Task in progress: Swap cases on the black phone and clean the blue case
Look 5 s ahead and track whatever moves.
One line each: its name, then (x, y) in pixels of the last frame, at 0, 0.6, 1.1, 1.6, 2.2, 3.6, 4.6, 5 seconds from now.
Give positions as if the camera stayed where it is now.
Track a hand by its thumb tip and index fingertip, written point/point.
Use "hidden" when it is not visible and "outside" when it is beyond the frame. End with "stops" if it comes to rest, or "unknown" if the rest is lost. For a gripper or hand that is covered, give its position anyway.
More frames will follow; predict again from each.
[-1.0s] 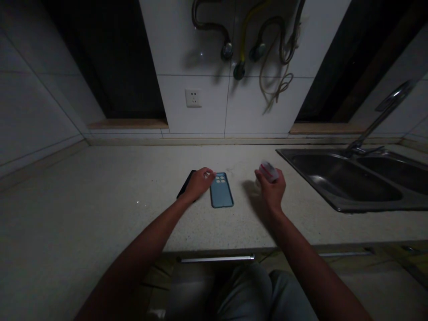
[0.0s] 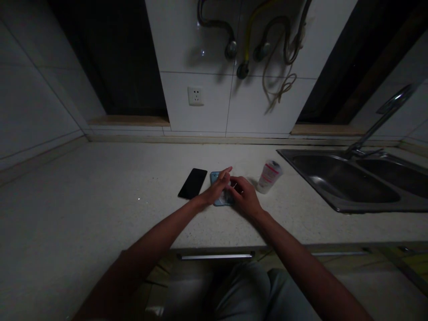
blue phone case: (221, 189) (223, 188) (222, 199) stops
small white wipe: (225, 192) (237, 190) (238, 189) (237, 188) (227, 188) (220, 176) (225, 185) (223, 175)
right hand: (227, 187)/(227, 179) (239, 179)/(242, 175) (241, 177)/(239, 172) (243, 176)/(243, 178) (232, 178)/(233, 181) (224, 180)/(219, 179) (232, 190)/(227, 190) (226, 177)/(222, 180)

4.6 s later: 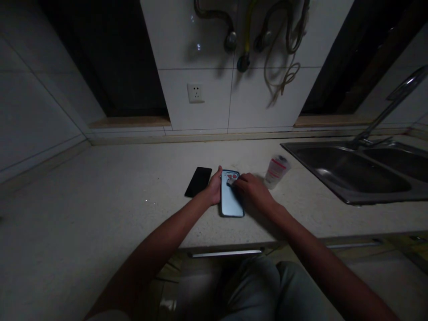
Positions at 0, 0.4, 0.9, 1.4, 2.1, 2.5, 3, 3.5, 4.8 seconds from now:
small white wipe: (231, 182) (228, 173) (232, 171) (234, 171) (236, 172) (241, 175) (244, 172) (233, 173) (241, 191)
left hand: (223, 167)/(238, 172) (225, 168)/(236, 174) (226, 167)/(239, 174) (218, 165)/(234, 174) (222, 166)/(237, 175) (235, 173)/(236, 174) (229, 173)/(234, 174) (222, 166)/(239, 173) (220, 166)/(236, 172)
right hand: (238, 187)/(233, 187) (231, 174)/(228, 177) (238, 174)/(232, 175) (228, 198)/(219, 201) (239, 174)/(236, 174) (242, 172)/(243, 173) (247, 170)/(245, 167) (235, 176)/(229, 173) (242, 194)/(240, 197)

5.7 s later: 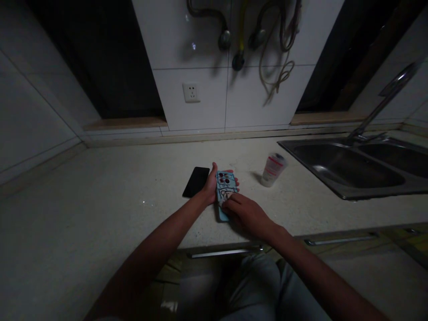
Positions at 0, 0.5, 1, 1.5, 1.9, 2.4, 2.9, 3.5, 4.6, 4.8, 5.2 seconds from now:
black phone with white back: (197, 182) (197, 182) (197, 182) (201, 183) (198, 184) (206, 179) (222, 181) (220, 181) (219, 181) (217, 178) (220, 183)
blue phone case: (227, 193) (229, 195) (230, 188) (240, 187) (239, 189) (234, 194) (234, 201) stops
small white wipe: (241, 195) (243, 199) (249, 191) (255, 185) hidden hidden hidden hidden (218, 178) hidden hidden
right hand: (227, 210)/(225, 212) (246, 199)/(245, 200) (236, 195)/(234, 197) (251, 186)/(250, 184) (249, 189)/(249, 193) (242, 192)/(244, 194) unknown

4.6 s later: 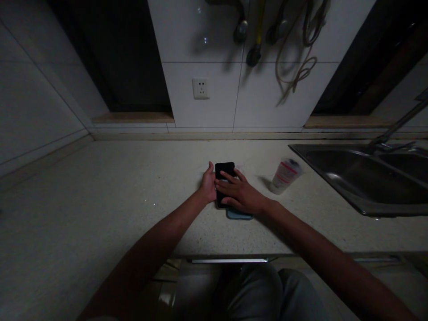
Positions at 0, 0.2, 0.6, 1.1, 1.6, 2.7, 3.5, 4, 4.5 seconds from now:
black phone with white back: (225, 185) (224, 181) (226, 187) (228, 189) (226, 189) (226, 193) (237, 194) (244, 187) (241, 184)
small white wipe: (224, 182) hidden hidden hidden (227, 190) hidden hidden hidden hidden
left hand: (212, 163)/(233, 168) (211, 163)/(231, 167) (216, 164)/(233, 168) (216, 162)/(238, 169) (214, 162)/(236, 171) (220, 163)/(241, 176) unknown
right hand: (222, 201)/(213, 188) (224, 211)/(217, 210) (233, 186)/(224, 178) (233, 177)/(232, 161) (225, 203)/(218, 203) (241, 176)/(236, 166) (246, 172)/(243, 175) (254, 167)/(252, 172) (243, 176)/(239, 159)

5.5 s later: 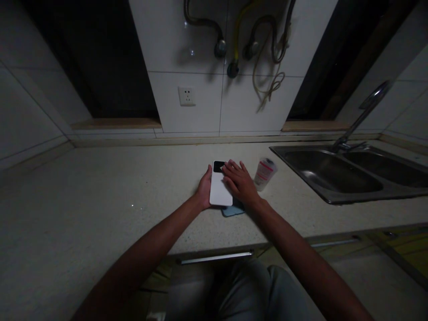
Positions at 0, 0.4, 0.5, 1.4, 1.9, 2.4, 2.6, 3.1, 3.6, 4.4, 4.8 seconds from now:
black phone with white back: (221, 184) (221, 182) (216, 179) (212, 178) (210, 176) (209, 174) (208, 172) (208, 172) (211, 181) (222, 191) (219, 190)
small white wipe: hidden hidden hidden hidden hidden hidden hidden (225, 190) (230, 182) hidden hidden
left hand: (211, 165)/(230, 173) (209, 165)/(229, 169) (205, 164)/(226, 167) (203, 165)/(224, 169) (203, 165)/(216, 168) (209, 163)/(217, 175) (206, 162)/(216, 171) (210, 165)/(210, 165) (195, 160)/(218, 168) (208, 165)/(229, 177) (207, 164)/(228, 175)
right hand: (225, 179)/(219, 169) (223, 182)/(218, 168) (218, 191)/(210, 177) (216, 198)/(207, 194) (222, 190)/(215, 189) (220, 187)/(213, 181) (223, 183)/(218, 176) (225, 176)/(229, 179) (232, 169)/(234, 173) (221, 197)/(210, 195) (224, 188)/(214, 185)

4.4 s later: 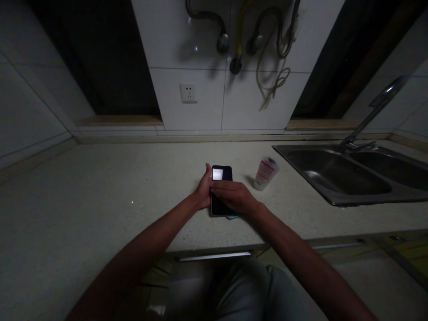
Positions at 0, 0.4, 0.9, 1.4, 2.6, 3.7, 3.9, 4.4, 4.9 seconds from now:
black phone with white back: (222, 190) (219, 188) (225, 195) (210, 179) (212, 189) (209, 187) (212, 186) (216, 182) (219, 181)
blue phone case: (232, 217) (232, 217) (232, 217) (232, 217) (233, 200) (228, 196) (225, 196) (223, 193) (218, 202)
left hand: (208, 164)/(229, 176) (207, 162)/(228, 174) (215, 166)/(236, 179) (194, 161)/(217, 167) (214, 176)/(213, 176) (211, 174)/(209, 176) (212, 176)/(211, 176) (215, 171)/(212, 162) (218, 169)/(211, 154)
right hand: (220, 195)/(209, 194) (223, 187)/(214, 184) (226, 183)/(218, 182) (231, 183)/(225, 184) (230, 182)/(230, 180) (227, 183)/(226, 180) (224, 184)/(226, 178) (223, 185)/(226, 179) (225, 183)/(229, 176)

